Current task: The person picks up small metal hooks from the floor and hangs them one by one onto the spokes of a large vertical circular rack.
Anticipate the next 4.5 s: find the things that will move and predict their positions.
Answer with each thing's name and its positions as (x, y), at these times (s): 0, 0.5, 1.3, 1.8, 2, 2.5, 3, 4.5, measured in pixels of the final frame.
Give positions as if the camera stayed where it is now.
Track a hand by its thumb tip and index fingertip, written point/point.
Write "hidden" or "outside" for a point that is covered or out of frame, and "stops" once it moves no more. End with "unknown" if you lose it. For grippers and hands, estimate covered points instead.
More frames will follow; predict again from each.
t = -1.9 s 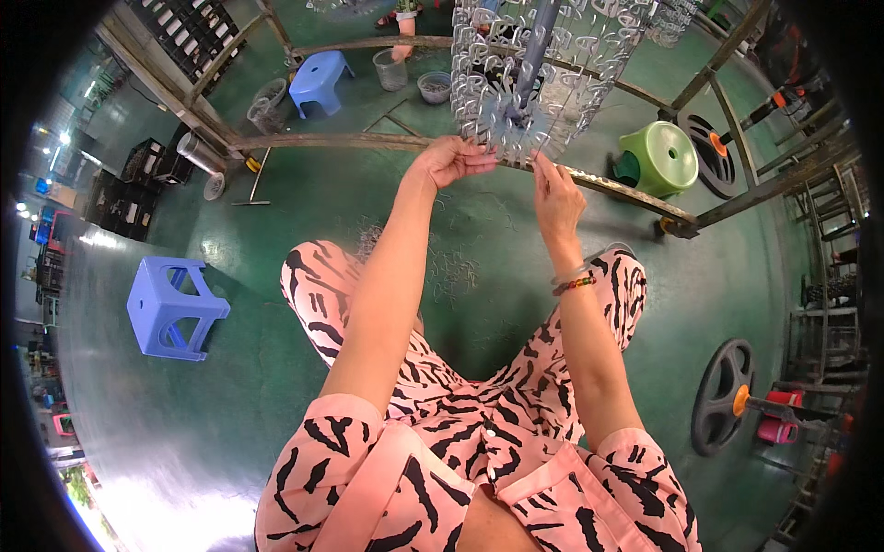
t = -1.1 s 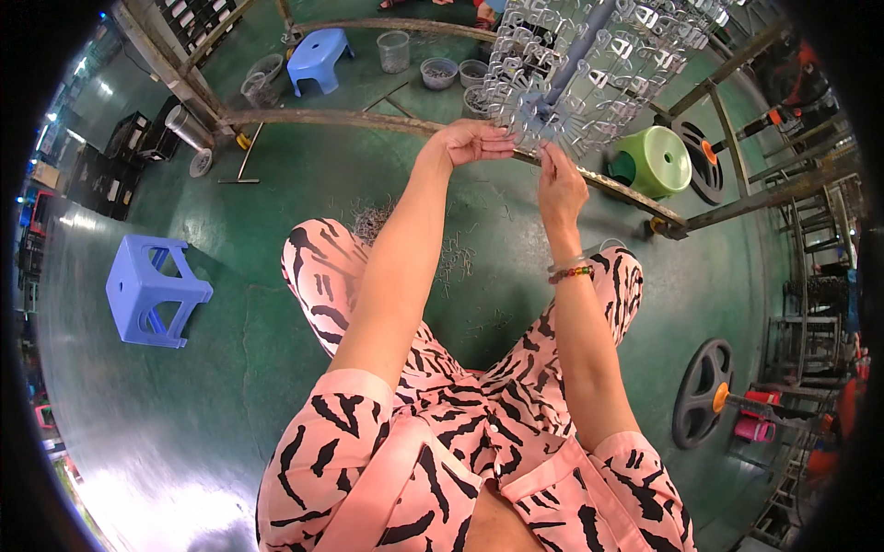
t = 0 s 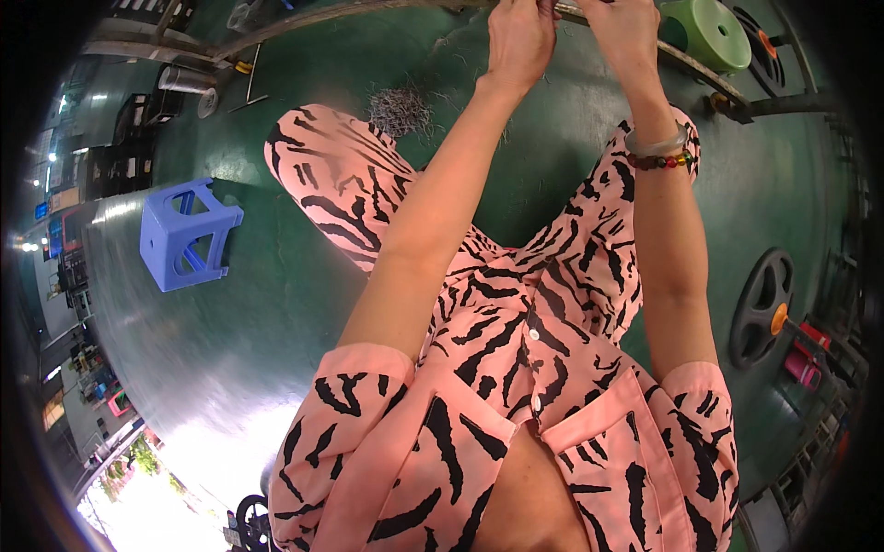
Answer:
small silver metal buckle: hidden hidden (585, 183) (570, 196) (574, 193) (583, 184) (592, 175) (584, 31)
left hand: outside (538, 170)/(538, 161) (463, 126)/(453, 126) (483, 117)/(470, 114) (494, 112)/(487, 109) (486, 95)/(481, 80) (489, 159)/(491, 155) (570, 36)/(564, 32)
right hand: outside (640, 38)/(645, 26) (592, 187)/(586, 165) (577, 202)/(574, 190) (586, 204)/(589, 197) (608, 158)/(606, 156) (600, 179)/(597, 170) (590, 34)/(587, 26)

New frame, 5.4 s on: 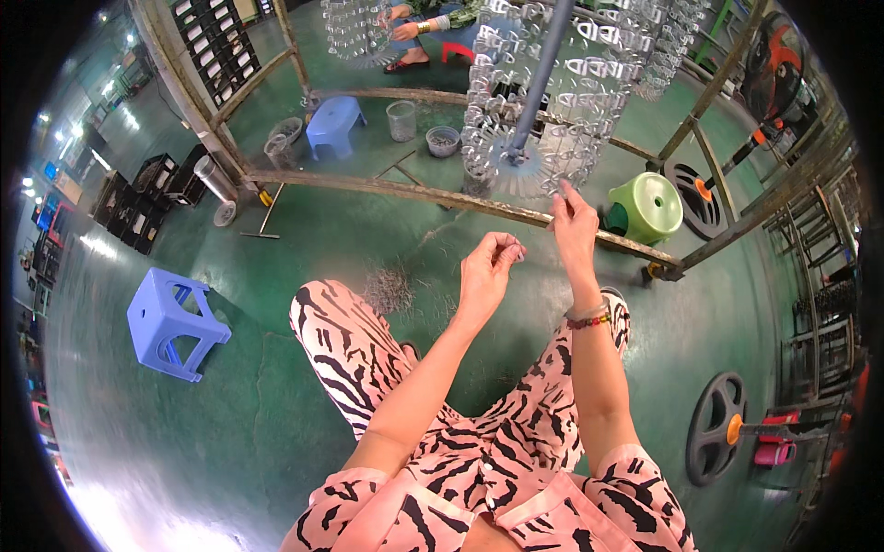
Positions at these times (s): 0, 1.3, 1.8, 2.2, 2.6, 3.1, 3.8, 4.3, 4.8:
circular spoked rack of metal buckles: (544, 72) (503, 90) (526, 92) (518, 107) (489, 157) (498, 142) (507, 154) (497, 127) (523, 94)
small silver metal buckle: hidden (492, 197) (517, 203) (517, 208) (513, 187) (516, 191) hidden hidden (501, 179)
left hand: (515, 246)/(515, 245) (489, 211)/(490, 209) (509, 215)/(508, 211) (487, 206)/(485, 196) (401, 253)/(401, 250) (411, 252)/(411, 249) (393, 242)/(394, 236) (435, 237)/(440, 233) (431, 239)/(430, 237)
right hand: (554, 199)/(558, 186) (504, 201)/(505, 199) (520, 223)/(519, 216) (518, 218)/(521, 216) (501, 195)/(509, 191) (512, 197)/(520, 195) (519, 188)/(528, 187) (508, 193)/(513, 191) (500, 182)/(506, 181)

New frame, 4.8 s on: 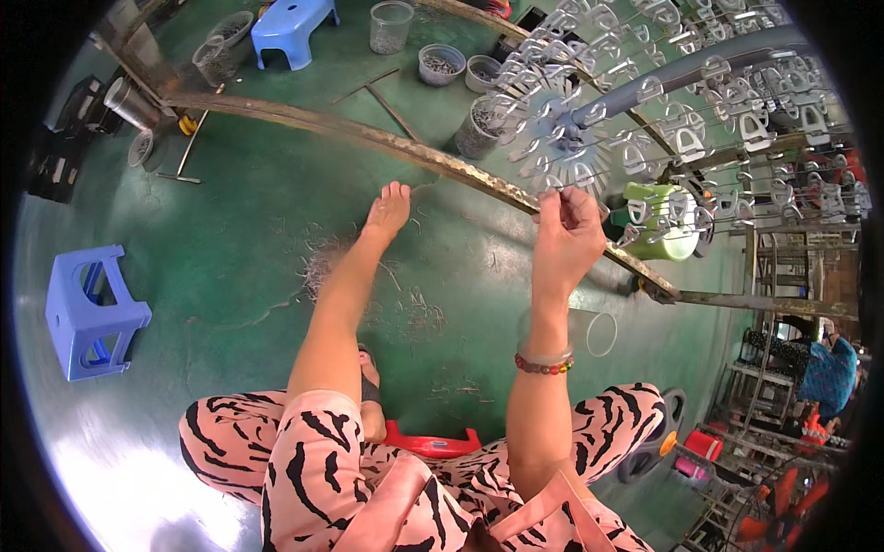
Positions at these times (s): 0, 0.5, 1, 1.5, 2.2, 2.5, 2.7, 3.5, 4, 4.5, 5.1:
circular spoked rack of metal buckles: (663, 80) (651, 74) (671, 64) (720, 101) (729, 149) (729, 149) (729, 149) (729, 149) (729, 149) (729, 149) (780, 82)
small silver metal buckle: (554, 184) (540, 197) (539, 226) (540, 263) (619, 263) (581, 351) (588, 376) (592, 374) (573, 390) (578, 395) (654, 221)
left hand: (402, 198)/(400, 194) (501, 216)/(505, 211) (479, 234)/(490, 210) (575, 261)/(571, 244) (579, 301)/(577, 289) (598, 353)/(596, 339) (612, 368)/(611, 358) (448, 375)/(447, 372) (554, 388)/(552, 373) (572, 401)/(572, 391) (621, 322)/(608, 312)
right hand: (552, 191)/(559, 189) (547, 206)/(547, 200) (537, 237)/(541, 231) (529, 277)/(541, 263) (627, 301)/(625, 284) (587, 344)/(597, 326) (609, 365)/(610, 351) (601, 380)/(605, 372) (586, 391)/(589, 383) (581, 398)/(584, 390) (658, 234)/(659, 234)

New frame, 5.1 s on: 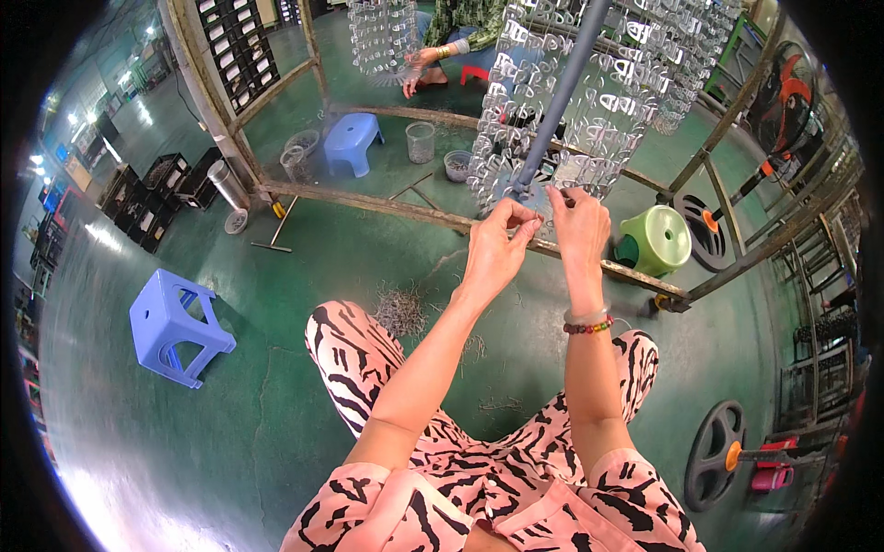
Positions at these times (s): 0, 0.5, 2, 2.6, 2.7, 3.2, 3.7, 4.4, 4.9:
circular spoked rack of metal buckles: (566, 90) (574, 103) (568, 212) (546, 178) (544, 185) (545, 173) (568, 121) (553, 115) (564, 101)
small silver metal buckle: hidden hidden (534, 238) (540, 218) (541, 215) (549, 215) (534, 211) (523, 230) (525, 238)
left hand: (538, 222)/(530, 220) (550, 214)/(543, 211) (548, 222)/(543, 214) (436, 287)/(436, 285) (441, 296)/(442, 294) (431, 287)/(429, 285) (486, 279)/(487, 279) (512, 237)/(515, 235) (519, 248)/(522, 250)
right hand: (556, 190)/(568, 196) (564, 201)/(568, 199) (535, 243)/(543, 239) (539, 226)/(546, 224) (539, 222)/(547, 219) (544, 223)/(553, 219) (535, 218)/(539, 216) (530, 233)/(530, 232) (526, 240)/(531, 239)

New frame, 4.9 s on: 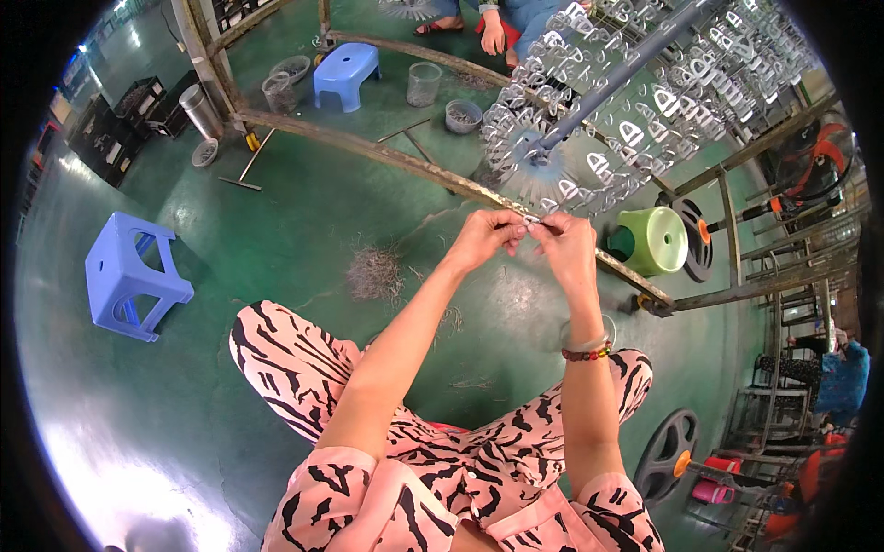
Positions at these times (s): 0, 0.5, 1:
small silver metal buckle: (532, 219) (528, 193) hidden
left hand: (523, 228)/(524, 230) (497, 155)/(503, 167) (515, 177)/(520, 185)
right hand: (535, 223)/(539, 222) (527, 195)/(533, 197) (547, 194)/(551, 196)

